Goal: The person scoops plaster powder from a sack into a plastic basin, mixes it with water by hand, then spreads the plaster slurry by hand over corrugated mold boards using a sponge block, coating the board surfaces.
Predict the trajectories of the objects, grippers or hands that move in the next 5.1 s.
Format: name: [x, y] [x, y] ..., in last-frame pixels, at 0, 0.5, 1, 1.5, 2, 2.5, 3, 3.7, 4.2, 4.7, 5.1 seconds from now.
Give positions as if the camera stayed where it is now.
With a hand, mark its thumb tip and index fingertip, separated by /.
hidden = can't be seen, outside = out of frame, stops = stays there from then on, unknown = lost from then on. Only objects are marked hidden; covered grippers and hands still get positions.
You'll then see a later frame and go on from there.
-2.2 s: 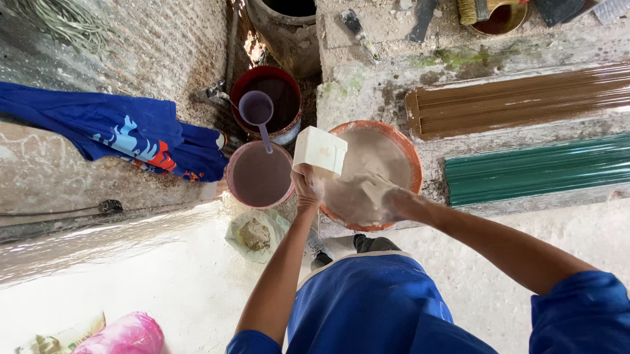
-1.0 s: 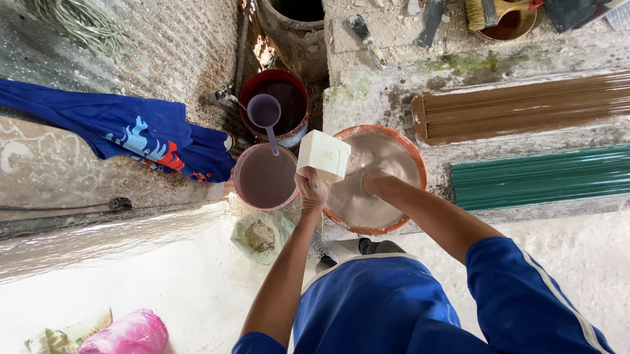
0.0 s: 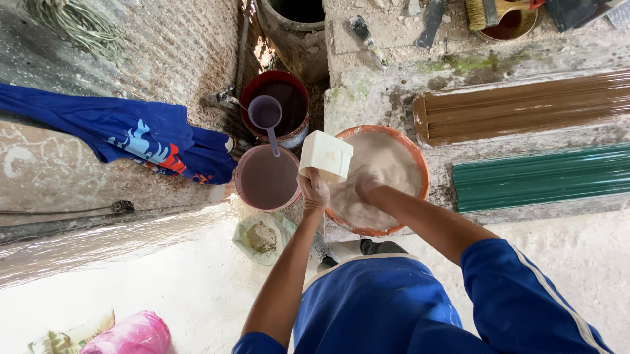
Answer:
white plastic scoop: [326, 156] [326, 156] [325, 157] [326, 157] [326, 157] [325, 157] [326, 155] [324, 157] [321, 156] [293, 201] [294, 211]
left hand: [311, 158]/[322, 157] [311, 159]/[324, 158] [310, 160]/[322, 158] [311, 161]/[322, 157] [311, 159]/[321, 156] [311, 160]/[321, 155] [313, 159]/[323, 156] [311, 160]/[321, 157] [304, 156]/[311, 150] [285, 205]/[276, 192] [276, 219]/[275, 206]

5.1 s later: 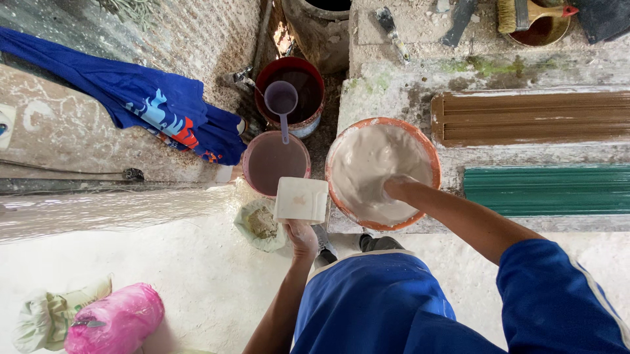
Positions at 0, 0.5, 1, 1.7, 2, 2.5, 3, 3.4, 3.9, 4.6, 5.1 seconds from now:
white plastic scoop: [301, 200] [303, 196] [304, 197] [343, 176] [371, 163] [360, 160] [364, 165] [344, 156] [405, 100] [432, 82] [515, 76]
left hand: [282, 206]/[282, 193] [288, 203]/[286, 189] [287, 202]/[283, 189] [327, 178]/[333, 191] [357, 154]/[346, 170] [320, 207]/[307, 199] [345, 236]/[335, 231] [377, 233]/[365, 225] [415, 198]/[408, 184] [471, 206]/[457, 197] [531, 205]/[509, 193]
right hand: [376, 197]/[371, 175] [361, 203]/[355, 181] [368, 188]/[363, 165] [380, 196]/[377, 170] [377, 176]/[373, 132] [367, 176]/[351, 162] [372, 178]/[361, 168] [352, 151]/[342, 142] [422, 83]/[400, 80] [443, 78]/[434, 64] [526, 71]/[518, 57]

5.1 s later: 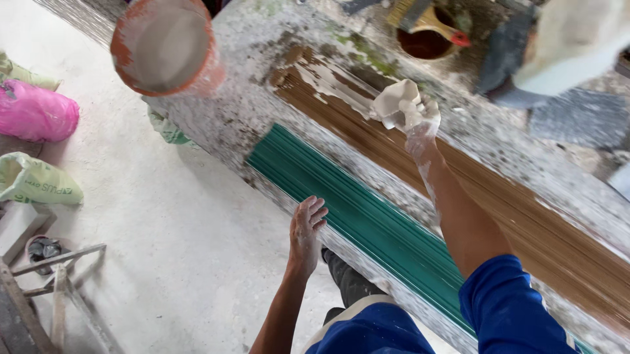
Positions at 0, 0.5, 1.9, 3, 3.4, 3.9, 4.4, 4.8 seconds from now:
white plastic scoop: [398, 103] [526, 185] outside outside outside [491, 161] [344, 63] [327, 44]
left hand: [301, 204]/[314, 196] [415, 275]/[419, 262] outside outside outside/[573, 332] [402, 271]/[407, 256] [259, 186]/[279, 179] [241, 163]/[264, 163]
right hand: [402, 100]/[415, 90] [536, 186]/[550, 176] outside outside outside [477, 168]/[498, 141] [327, 79]/[347, 47] [323, 56]/[327, 31]

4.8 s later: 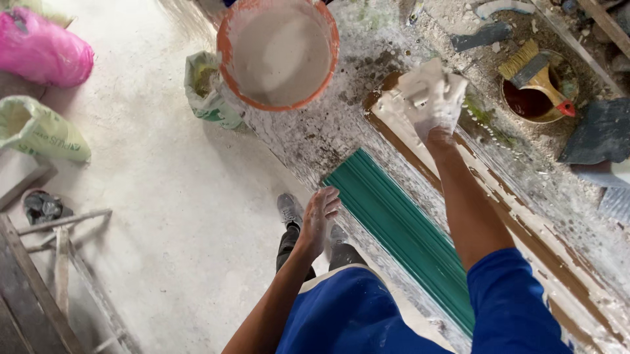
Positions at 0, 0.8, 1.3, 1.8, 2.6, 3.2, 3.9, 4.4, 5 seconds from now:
white plastic scoop: [425, 88] [466, 141] [282, 34] [286, 49] [294, 77] [371, 173] [445, 241] outside outside
left hand: [319, 192]/[332, 188] [312, 150]/[325, 150] [241, 121]/[264, 121] [224, 130]/[250, 131] [263, 148]/[283, 149] [335, 226]/[345, 222] [378, 310]/[383, 293] outside outside
right hand: [415, 96]/[433, 77] [449, 139]/[482, 123] [282, 64]/[270, 31] [280, 86]/[282, 66] [311, 73]/[305, 64] [381, 172]/[381, 157] [453, 243]/[466, 226] outside outside

